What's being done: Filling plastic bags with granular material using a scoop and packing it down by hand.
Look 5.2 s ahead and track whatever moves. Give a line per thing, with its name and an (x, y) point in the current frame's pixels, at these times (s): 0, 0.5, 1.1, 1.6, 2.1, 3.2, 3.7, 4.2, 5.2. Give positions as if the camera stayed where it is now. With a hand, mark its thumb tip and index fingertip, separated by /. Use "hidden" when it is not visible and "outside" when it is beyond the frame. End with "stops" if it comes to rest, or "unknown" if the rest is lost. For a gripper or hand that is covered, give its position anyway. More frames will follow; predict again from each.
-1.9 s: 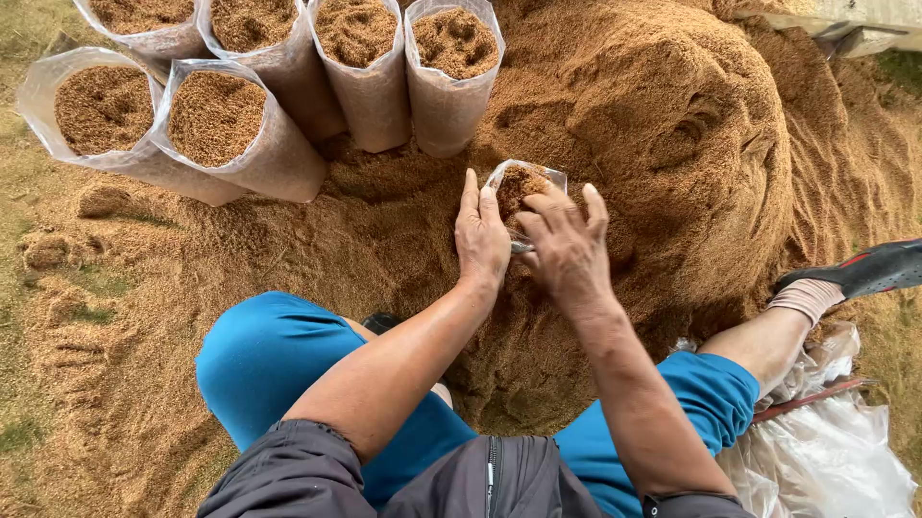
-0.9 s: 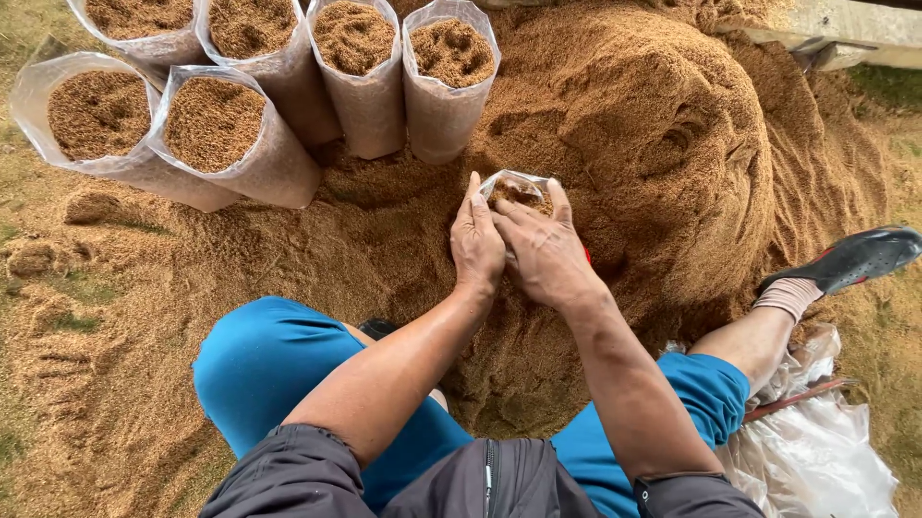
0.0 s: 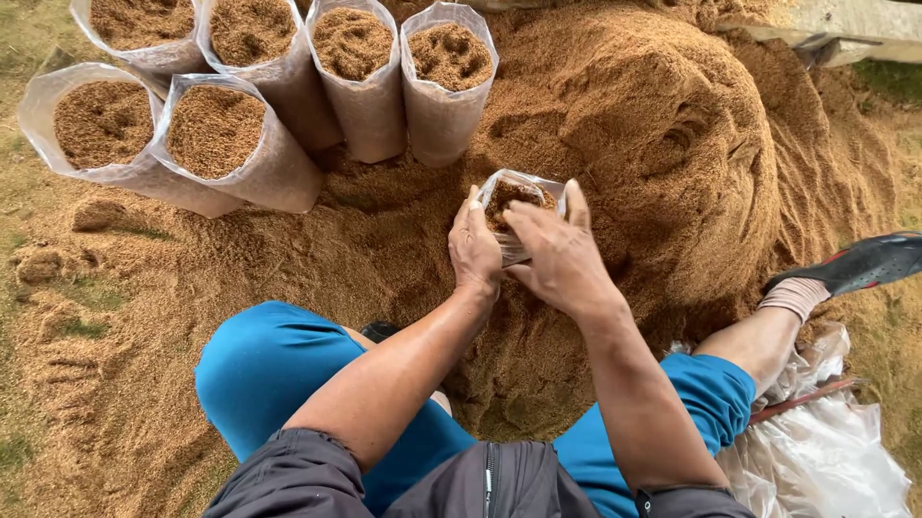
red plastic scoop: (565, 257) (564, 254) (550, 264) (574, 240) (602, 234) (528, 236) (529, 211) (573, 251) (590, 281)
right hand: (512, 263)/(511, 215) (560, 285)/(563, 273) (565, 275)/(561, 263) (580, 251)/(580, 247) (611, 257)/(612, 253) (554, 209)/(547, 206) (574, 192)/(561, 203) (604, 255)/(590, 261) (521, 245)/(537, 194)

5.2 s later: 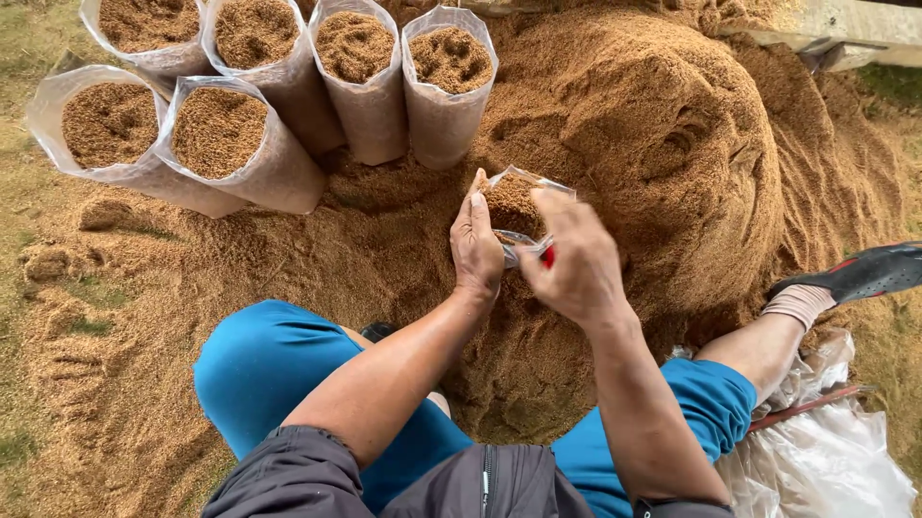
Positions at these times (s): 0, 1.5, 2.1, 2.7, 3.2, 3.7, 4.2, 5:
red plastic scoop: (547, 256) (547, 256) (547, 256) (547, 256) (547, 256) (547, 256) (572, 232) (563, 213)
left hand: (475, 194)/(481, 169) (454, 195)/(474, 190) (452, 200)/(465, 194) (456, 198)/(475, 194) (449, 198)/(471, 195) (438, 192)/(463, 189) (446, 189)/(463, 191) (453, 192)/(465, 186)
right hand: (519, 243)/(534, 191) (527, 245)/(490, 220) (520, 242)/(509, 242) (521, 250)/(487, 221) (512, 240)/(495, 228) (578, 248)/(582, 237) (560, 252)/(564, 245) (561, 235)/(562, 232)

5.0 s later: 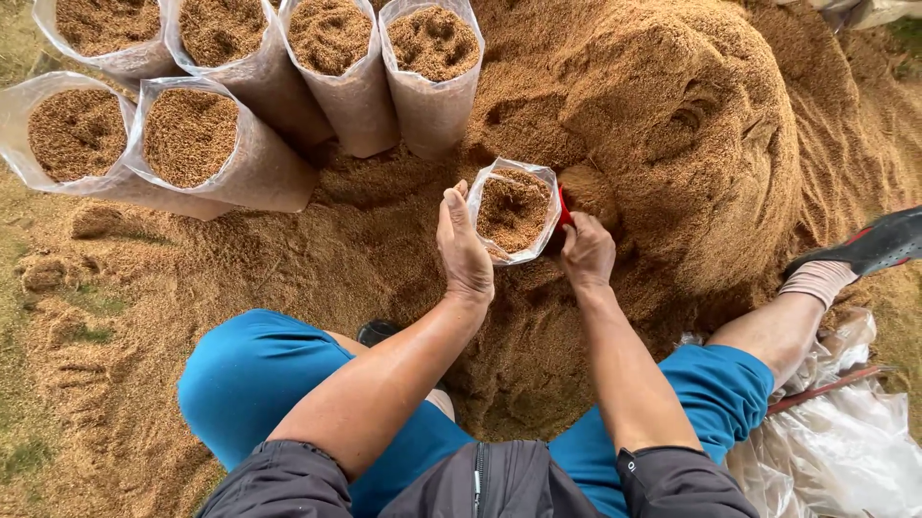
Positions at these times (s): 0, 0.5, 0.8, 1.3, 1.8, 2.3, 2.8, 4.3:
red plastic scoop: (565, 211) (596, 234) (572, 259) (520, 255) (538, 199) (574, 236) (550, 274) hidden
left hand: (444, 195)/(461, 183) (453, 194)/(473, 172) (449, 201)/(476, 174) (445, 202)/(479, 178) (445, 197)/(472, 173) (489, 191)/(483, 169) (483, 194)/(488, 171) (462, 192)/(476, 175)
right hand: (568, 224)/(569, 221) (622, 245)/(622, 239) (615, 256)/(613, 246) (563, 222)/(550, 218) (587, 184)/(578, 191) (601, 239)/(589, 247) (542, 219)/(554, 234) (521, 242)/(507, 234)

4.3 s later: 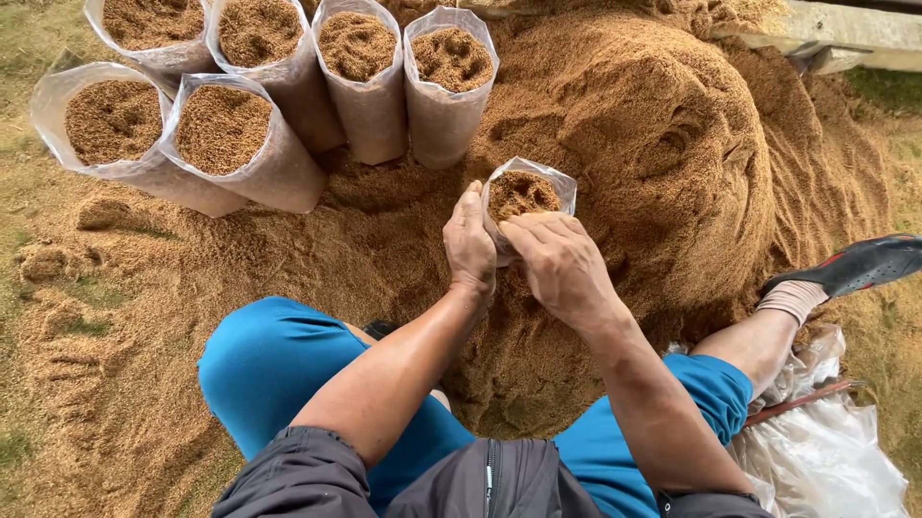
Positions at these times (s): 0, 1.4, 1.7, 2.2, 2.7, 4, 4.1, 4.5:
left hand: (469, 191)/(479, 180) (443, 196)/(472, 188) (449, 199)/(473, 191) (457, 198)/(480, 193) (451, 194)/(473, 190) (455, 204)/(471, 201) stops
right hand: (521, 240)/(507, 233) (502, 237)/(505, 248) (506, 246)/(501, 254) (505, 241)/(488, 234) (532, 241)/(522, 232) (539, 244)/(536, 248) (536, 254)/(533, 242) (528, 259)/(508, 211)

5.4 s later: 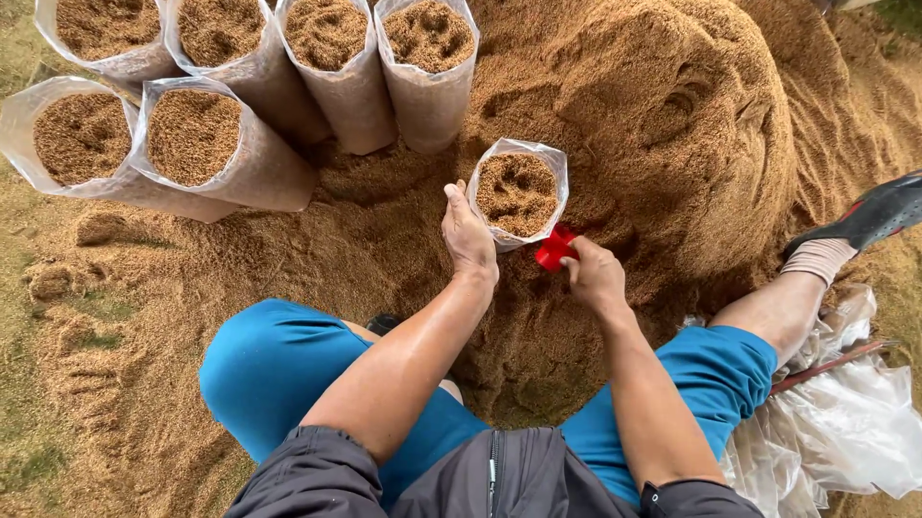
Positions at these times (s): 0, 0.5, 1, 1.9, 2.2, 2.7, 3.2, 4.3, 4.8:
red plastic scoop: (556, 248) (586, 216) (586, 218) (521, 202) (605, 181) (567, 236) (565, 262) stops
translucent plastic bag of sawdust: (517, 193) (521, 190) (522, 189) (505, 198) (525, 196) (528, 191) (536, 181) (524, 196) (521, 180)
left hand: (446, 186)/(462, 181) (448, 181)/(465, 177) (445, 181)/(468, 168) (443, 183)/(472, 167) (463, 172)/(484, 162) (506, 180)/(482, 157) (490, 176)/(493, 148) (475, 169)/(483, 150) (482, 176)/(488, 158)
right hand: (558, 264)/(563, 254) (593, 228)/(600, 222) (604, 238)/(605, 235) (587, 198)/(570, 189) (659, 205)/(649, 183) (577, 245)/(583, 230) (516, 225)/(503, 173) (514, 240)/(527, 233) (507, 245)/(494, 179)

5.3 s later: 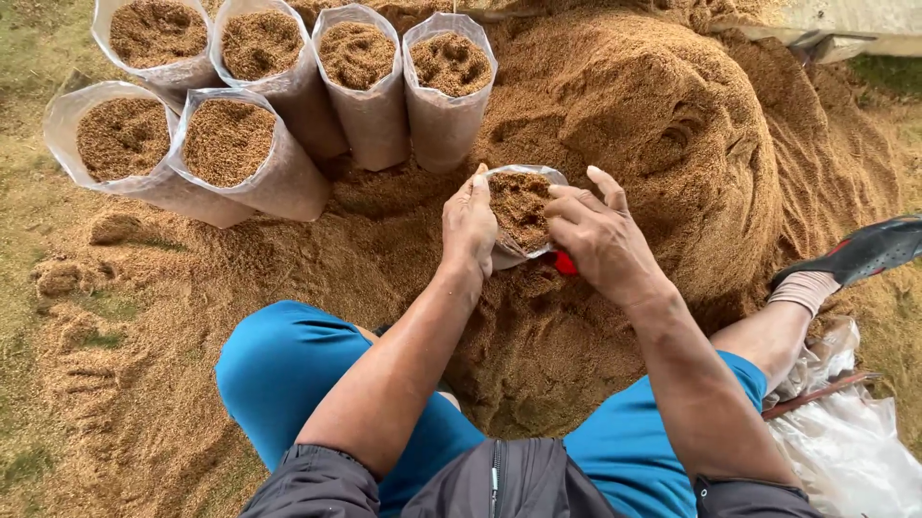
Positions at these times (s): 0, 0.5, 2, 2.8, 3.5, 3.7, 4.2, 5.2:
red plastic scoop: (566, 263) hidden (568, 248) (584, 269) (576, 252) (588, 249) (547, 240) (601, 216)
left hand: (484, 180)/(490, 167) (474, 186)/(481, 172) (498, 204)/(473, 185) (496, 207)/(470, 186) (502, 198)/(470, 189) (489, 174)/(472, 184) (460, 178)/(486, 180) (500, 200)/(471, 177)
right hand: (548, 239)/(556, 231) (512, 279)/(533, 206) (560, 276)/(561, 265) (603, 267)/(600, 260) (591, 263)/(586, 263) (600, 262)/(599, 263) (587, 242)/(582, 236) (641, 232)/(632, 227)

